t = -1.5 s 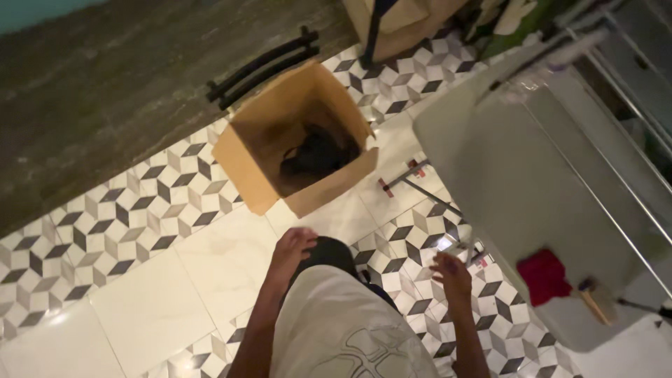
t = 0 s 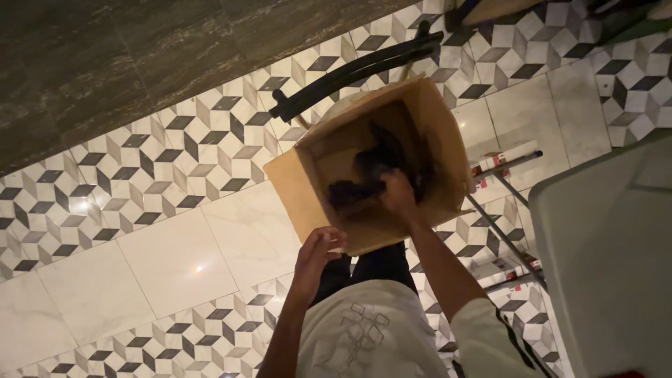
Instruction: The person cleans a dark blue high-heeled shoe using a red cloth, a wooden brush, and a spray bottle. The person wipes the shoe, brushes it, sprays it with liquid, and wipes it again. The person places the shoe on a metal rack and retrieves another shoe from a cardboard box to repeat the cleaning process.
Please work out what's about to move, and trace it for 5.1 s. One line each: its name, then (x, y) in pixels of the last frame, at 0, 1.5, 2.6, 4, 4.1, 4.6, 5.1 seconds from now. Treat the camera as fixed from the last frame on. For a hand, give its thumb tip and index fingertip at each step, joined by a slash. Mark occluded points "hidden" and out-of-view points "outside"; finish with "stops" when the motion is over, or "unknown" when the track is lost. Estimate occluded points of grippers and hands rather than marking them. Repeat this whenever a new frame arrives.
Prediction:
dark blue high-heeled shoe: (370, 178) outside outside outside outside outside outside
left hand: (325, 235)/(337, 232) outside outside outside outside outside outside
right hand: (380, 190)/(378, 174) outside/(594, 374) outside outside outside outside outside

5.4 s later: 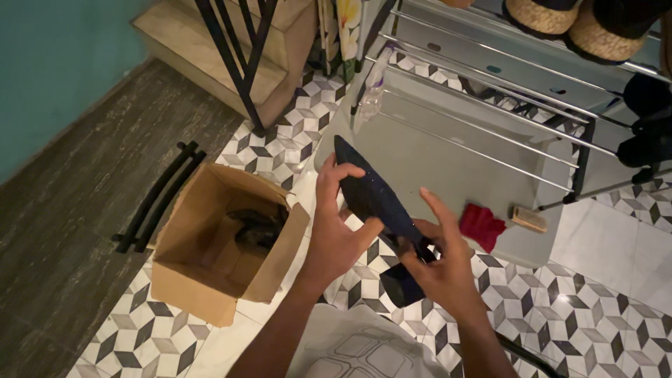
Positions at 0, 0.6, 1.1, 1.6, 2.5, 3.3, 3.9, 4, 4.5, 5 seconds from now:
dark blue high-heeled shoe: (385, 212) (382, 214) (388, 213) (390, 212) (388, 213) (384, 215) (391, 229) (391, 231) (395, 232) (403, 233)
left hand: (378, 219)/(362, 174) (378, 220)/(361, 184) (379, 220)/(372, 191) (382, 218)/(383, 189) (380, 206)/(374, 185) (374, 208)/(365, 186) (384, 258)/(394, 215) (385, 261)/(394, 215) (397, 265)/(402, 215) (403, 268)/(418, 225)
right hand: (404, 246)/(427, 191) (406, 246)/(403, 214) (407, 244)/(405, 223) (414, 245)/(404, 228) (414, 240)/(439, 216) (397, 243)/(398, 239) (426, 249)/(418, 248) (430, 240)/(425, 252) (446, 233)/(447, 232) (445, 238)/(449, 238)

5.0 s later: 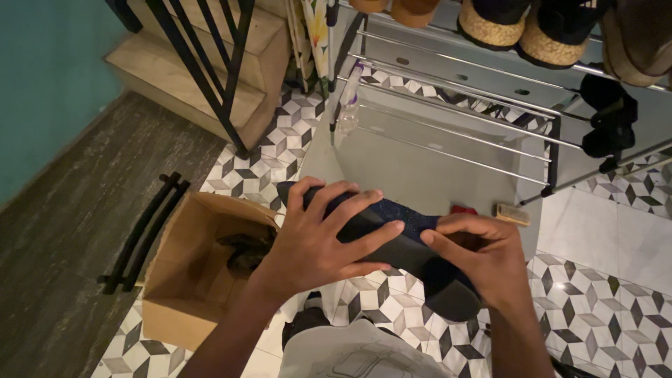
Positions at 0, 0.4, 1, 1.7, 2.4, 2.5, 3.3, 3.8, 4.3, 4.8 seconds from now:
dark blue high-heeled shoe: (386, 237) (388, 235) (391, 236) (390, 233) (390, 233) (390, 232) (389, 229) (387, 241) (387, 243) (373, 208)
left hand: (389, 272)/(397, 228) (393, 270)/(400, 229) (393, 271)/(406, 232) (393, 269)/(402, 228) (394, 270)/(404, 228) (394, 270)/(403, 231) (394, 255)/(401, 232) (395, 264)/(389, 230) (397, 264)/(395, 193) (380, 236)/(337, 191)
right hand: (428, 238)/(432, 237) (430, 247)/(439, 245) (429, 248)/(440, 248) (430, 240)/(438, 243) (428, 241)/(425, 221) (425, 241)/(423, 224) (423, 257)/(433, 242) (411, 268)/(422, 250) (415, 275)/(429, 265) (407, 243)/(417, 235)

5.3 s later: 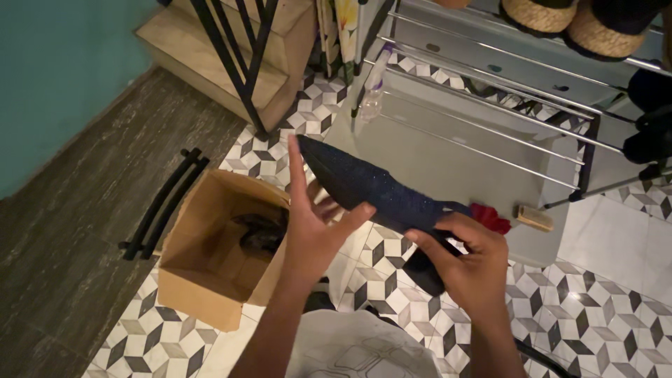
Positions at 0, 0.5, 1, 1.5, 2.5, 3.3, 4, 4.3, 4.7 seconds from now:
dark blue high-heeled shoe: (386, 202) (385, 206) (386, 218) (388, 222) (394, 221) (406, 230) (415, 234) (420, 236) (417, 240)
left hand: (367, 210)/(290, 136) (391, 233)/(348, 158) (366, 249)/(373, 181) (365, 247)/(371, 192) (372, 247)/(382, 211) (384, 263)/(417, 224) (391, 264)/(413, 230) (397, 266)/(422, 233) (394, 267)/(420, 241)
right hand: (411, 233)/(425, 234) (420, 235)/(425, 226) (419, 248)/(423, 240) (436, 226)/(432, 237) (426, 236)/(434, 241) (443, 251)/(452, 255) (454, 258)/(462, 250) (458, 263)/(464, 257) (450, 262)/(458, 261)

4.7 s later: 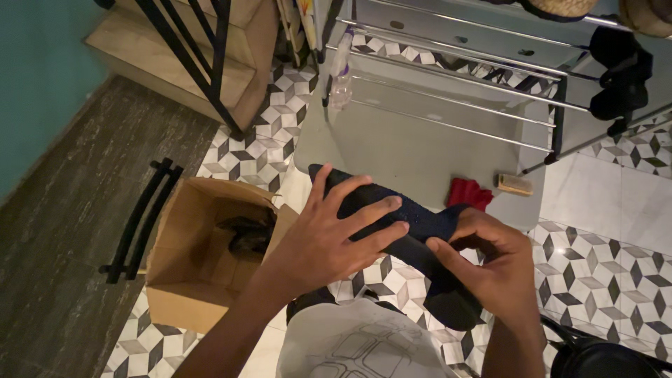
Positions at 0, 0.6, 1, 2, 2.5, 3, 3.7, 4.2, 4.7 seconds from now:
dark blue high-heeled shoe: (399, 229) (403, 234) (398, 233) (385, 237) (379, 234) (377, 228) (381, 219) (384, 219) (377, 209)
left hand: (379, 259)/(401, 230) (384, 262)/(409, 230) (381, 265)/(403, 225) (372, 252)/(394, 235) (367, 251)/(393, 232) (367, 249)/(398, 235) (376, 243)/(402, 232) (383, 259)/(393, 227) (374, 227)/(346, 183)
right hand: (434, 247)/(442, 245) (437, 247)/(449, 249) (436, 249)/(445, 254) (428, 251)/(442, 227) (422, 254)/(424, 237) (424, 259)/(438, 241) (415, 258)/(430, 239) (419, 252)/(427, 243) (409, 246)/(422, 240)

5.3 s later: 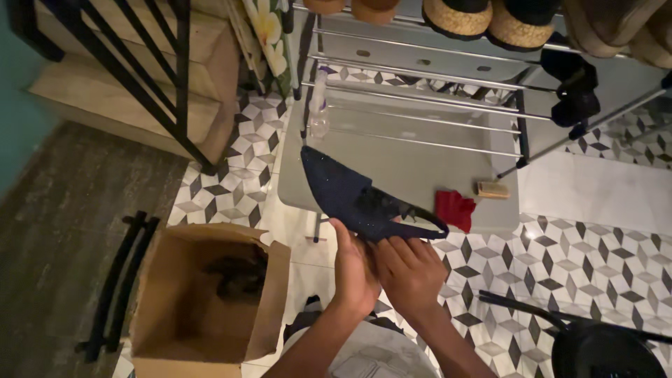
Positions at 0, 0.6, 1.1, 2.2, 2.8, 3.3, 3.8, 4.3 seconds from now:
dark blue high-heeled shoe: (362, 207) (320, 236) (347, 253) (450, 237) (469, 228) (431, 233) (411, 235) (412, 235)
wooden brush: (492, 190) (492, 190) (492, 190) (492, 190) (492, 190) (492, 190) (490, 201) (499, 222)
left hand: (332, 222)/(372, 206) (288, 236)/(325, 229) (314, 243)/(343, 244) (430, 221)/(440, 230) (442, 221)/(451, 222) (411, 232)/(421, 239) (391, 232)/(404, 229) (395, 229)/(404, 223)
right hand: (378, 248)/(380, 244) (364, 281)/(364, 278) (399, 263)/(397, 256) (470, 274)/(463, 250) (503, 263)/(490, 236) (497, 220)/(498, 204) (489, 207)/(498, 197) (498, 221)/(495, 212)

